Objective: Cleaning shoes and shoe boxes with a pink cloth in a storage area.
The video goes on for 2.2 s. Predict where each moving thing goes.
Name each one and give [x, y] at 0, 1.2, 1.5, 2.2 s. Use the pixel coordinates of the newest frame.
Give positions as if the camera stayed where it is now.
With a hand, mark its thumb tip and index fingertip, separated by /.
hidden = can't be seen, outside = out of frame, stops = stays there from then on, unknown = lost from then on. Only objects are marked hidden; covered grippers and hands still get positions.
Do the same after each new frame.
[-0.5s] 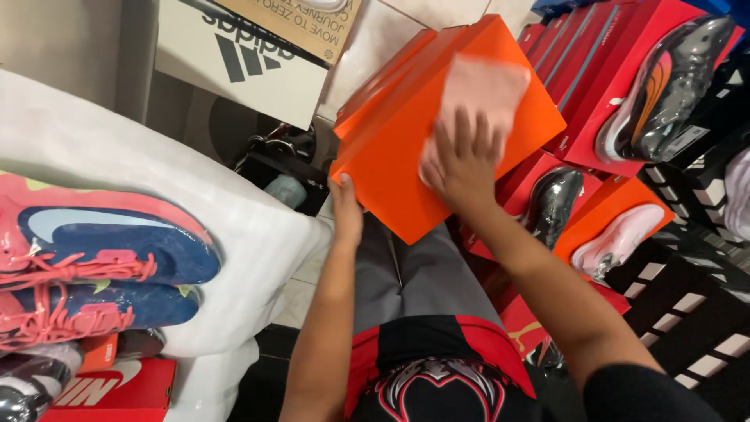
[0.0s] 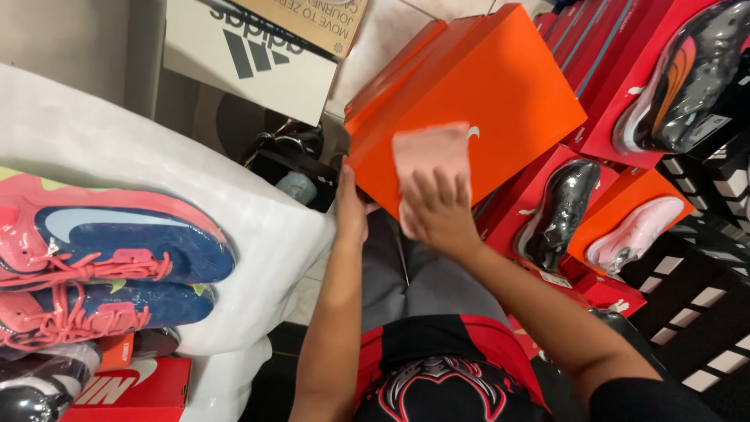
orange Nike shoe box: [466, 114] [479, 125] [490, 123] [487, 132]
pink cloth: [432, 162] [570, 50] [497, 136] [498, 202]
left hand: [347, 160]/[347, 153] [429, 133]/[407, 106] [461, 84]/[436, 62] [467, 89]/[427, 102]
right hand: [403, 215]/[396, 186] [505, 105]/[527, 59] [462, 180]/[471, 143] [500, 184]/[529, 168]

